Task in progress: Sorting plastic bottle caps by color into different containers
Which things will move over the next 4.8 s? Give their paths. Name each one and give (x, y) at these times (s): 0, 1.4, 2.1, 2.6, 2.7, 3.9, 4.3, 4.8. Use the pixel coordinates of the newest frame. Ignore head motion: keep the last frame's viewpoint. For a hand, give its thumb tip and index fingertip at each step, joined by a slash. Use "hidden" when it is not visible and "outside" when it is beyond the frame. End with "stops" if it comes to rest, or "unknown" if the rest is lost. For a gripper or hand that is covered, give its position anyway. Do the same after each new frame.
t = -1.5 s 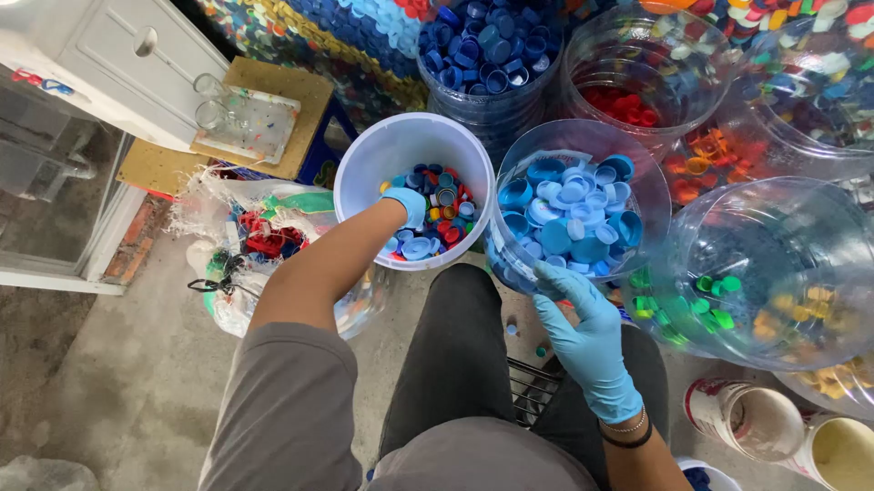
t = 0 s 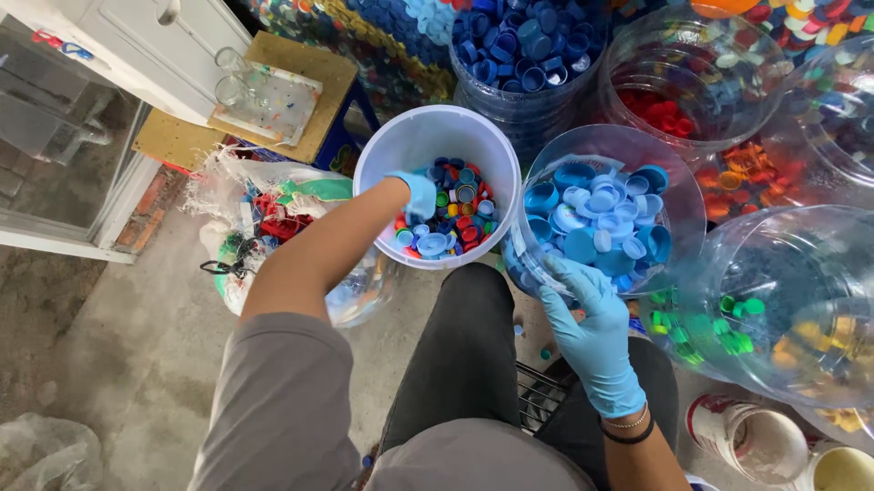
large pale blue lid: (432, 244) (432, 244) (432, 244) (432, 244) (432, 244) hidden (447, 213) (499, 225)
large teal cap: hidden hidden hidden hidden hidden (451, 204) (472, 184) (597, 193)
left hand: (423, 218)/(417, 212) (444, 173)/(436, 178) (466, 236)/(463, 201) (450, 264)/(462, 214) (447, 253)/(463, 206) (448, 212)/(457, 195) (476, 185)/(490, 172) (521, 171)/(529, 178)
right hand: (546, 286)/(550, 259) (571, 29)/outside (540, 88)/(536, 56) (538, 157)/(539, 121) (537, 162)/(537, 127) (510, 205)/(509, 174) (478, 208)/(496, 160) (605, 203)/(617, 175)

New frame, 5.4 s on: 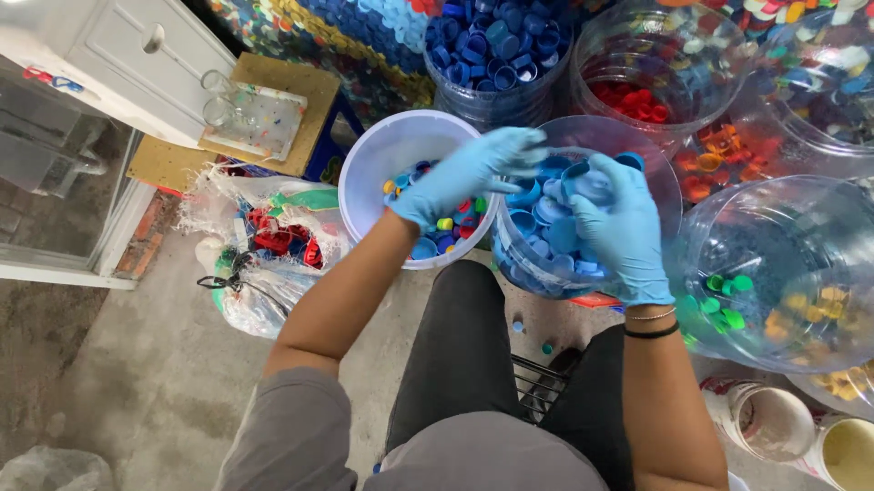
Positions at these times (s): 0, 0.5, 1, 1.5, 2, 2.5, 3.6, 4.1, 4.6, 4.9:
large pale blue lid: (595, 188) (606, 207) (604, 206) (603, 207) (611, 208) stops
small green cap: hidden hidden hidden hidden hidden hidden (440, 183) (437, 186) (469, 175) (510, 178)
small red-orange cap: hidden hidden hidden hidden hidden hidden hidden hidden (462, 174) (500, 182)
wide navy cap: hidden hidden hidden hidden hidden hidden (415, 187) (416, 189) (428, 185) (467, 192)
left hand: (522, 133)/(541, 134) (417, 197)/(417, 191) (406, 205)/(417, 181) (409, 189)/(418, 178) (416, 192)/(421, 194) (445, 214)/(435, 159) (444, 192)/(435, 164) (441, 200)/(439, 169) (459, 190)/(454, 162) (470, 183)/(488, 170)
right hand: (573, 199)/(591, 156) (593, 216)/(606, 179) (585, 220)/(597, 189) (582, 219)/(594, 187) (471, 207)/(472, 163) (445, 149)/(433, 162) (458, 168)/(441, 165) (433, 178)/(436, 191) (469, 167)/(464, 183) (505, 177)/(501, 170)

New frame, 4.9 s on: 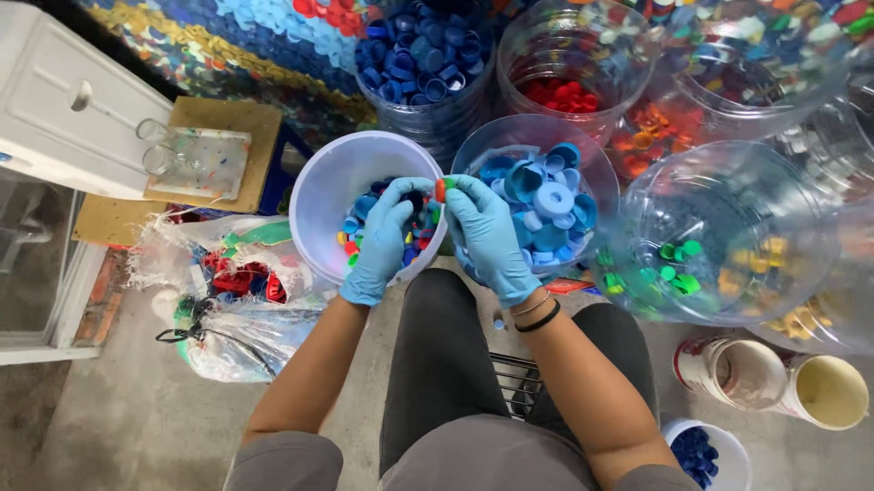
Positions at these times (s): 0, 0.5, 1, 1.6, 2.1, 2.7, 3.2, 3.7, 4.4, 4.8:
small green cap: (449, 185) (405, 194) (605, 201) (662, 231) hidden hidden hidden hidden hidden hidden
small red-orange cap: (440, 191) (392, 212) (382, 215) (406, 220) (409, 220) (406, 226) (423, 222) (469, 209) (548, 187) (756, 80)
dark blue cap: hidden hidden hidden (717, 229) (551, 140) hidden hidden hidden hidden hidden
wide navy cap: (411, 205) (397, 212) (384, 219) (407, 224) (409, 224) (406, 230) (424, 226) (423, 217) (422, 205) (440, 212)
left hand: (412, 196)/(429, 181) (394, 183)/(403, 192) (386, 195)/(394, 196) (393, 195)/(418, 196) (397, 201)/(422, 193) (389, 205)/(420, 196) (413, 212)/(424, 187) (438, 218)/(441, 188) (413, 190)/(423, 178) (430, 199)/(445, 184)
right hand: (443, 185)/(439, 179) (403, 199)/(403, 181) (607, 212)/(603, 184) (734, 212)/(694, 192) (536, 150)/(541, 122) (443, 24)/outside (428, 186)/(417, 165) (446, 180)/(422, 188) (557, 183)/(549, 160) (756, 81)/(763, 48)

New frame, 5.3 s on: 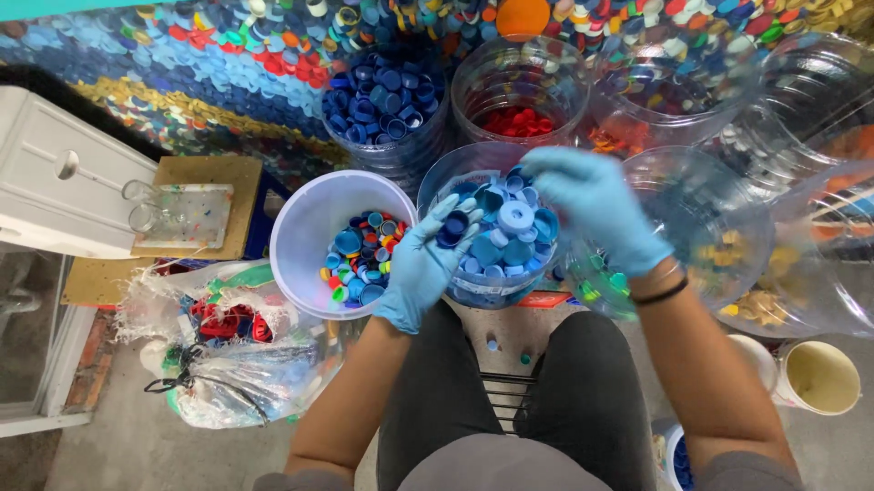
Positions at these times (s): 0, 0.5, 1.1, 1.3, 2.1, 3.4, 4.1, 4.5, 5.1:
wide navy cap: (453, 226) (457, 246) (379, 174) (334, 87) hidden hidden hidden hidden hidden
wide teal-blue lid: hidden hidden hidden hidden (340, 242) (372, 226) (430, 228) (517, 209) (532, 192)
left hand: (442, 218)/(457, 195) (448, 213)/(471, 202) (408, 175)/(395, 166) (354, 93)/(338, 82) (314, 154)/(316, 156) (362, 224)/(366, 219) (408, 245)/(399, 203) (372, 235)/(365, 224) (378, 227)/(375, 221)
right hand: (535, 186)/(526, 159) (458, 267)/(442, 238) (442, 231)/(444, 178) (462, 239)/(465, 203) (484, 272)/(479, 240) (399, 278)/(411, 216) (440, 234)/(433, 191) (518, 205)/(532, 169) (508, 259)/(503, 231)

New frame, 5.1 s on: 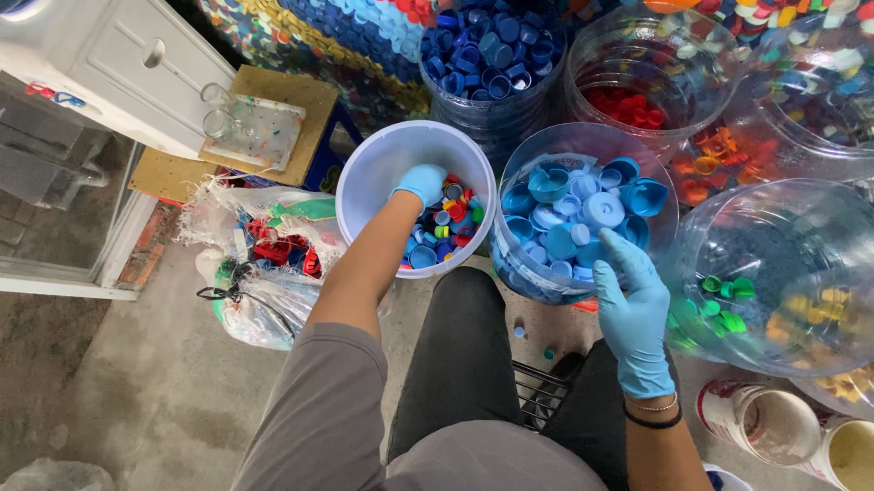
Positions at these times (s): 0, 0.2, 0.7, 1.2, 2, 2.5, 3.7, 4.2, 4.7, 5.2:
small turquoise cap: hidden hidden (458, 176) (584, 198) (613, 203) stops
small dark blue cap: hidden hidden hidden hidden hidden hidden (473, 188) (527, 40) hidden hidden
left hand: (445, 189)/(442, 181) (439, 200)/(437, 195) (467, 203)/(463, 191) (476, 213)/(468, 209) (429, 220)/(435, 211) (406, 212)/(416, 205) (476, 193)/(477, 182) (421, 193)/(422, 165) (414, 198)/(423, 195) (428, 228)/(426, 224)
right hand: (597, 265)/(602, 235) (595, 263)/(599, 235) (518, 252)/(530, 206) (561, 211)/(578, 180) (594, 252)/(604, 220) (572, 250)/(585, 216) (478, 196)/(488, 181) (515, 48)/(522, 35) (545, 20)/outside (537, 179)/(526, 156)

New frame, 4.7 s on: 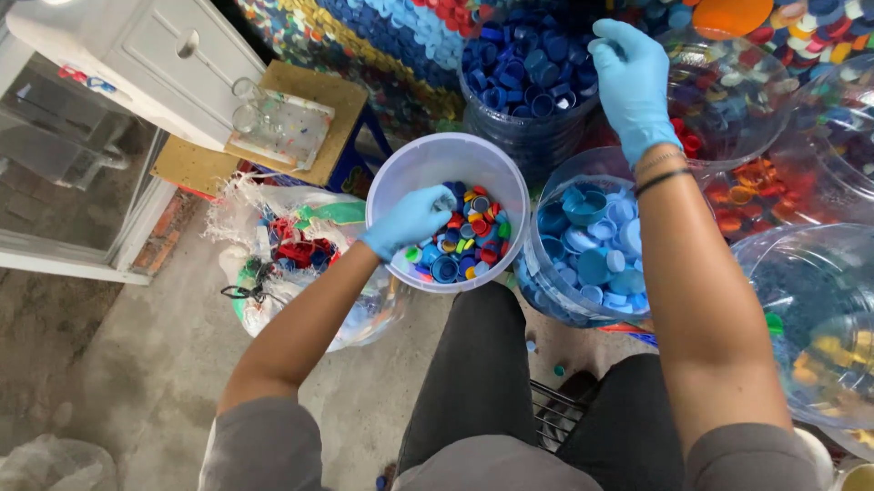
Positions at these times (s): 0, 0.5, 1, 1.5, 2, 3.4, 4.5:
stack of nested blue caps: hidden hidden hidden hidden hidden (451, 224) (467, 202)
left hand: (446, 213)/(455, 211) (450, 240)/(448, 236) (506, 88)/(498, 95) (536, 26)/outside (440, 245)/(432, 228) (450, 222)/(461, 202) (442, 187)/(447, 202)
right hand: (601, 45)/(594, 24) (583, 208)/(574, 185) (614, 246)/(604, 224) (622, 269)/(614, 244) (615, 280)/(610, 255) (474, 200)/(476, 181) (493, 190)/(482, 175)

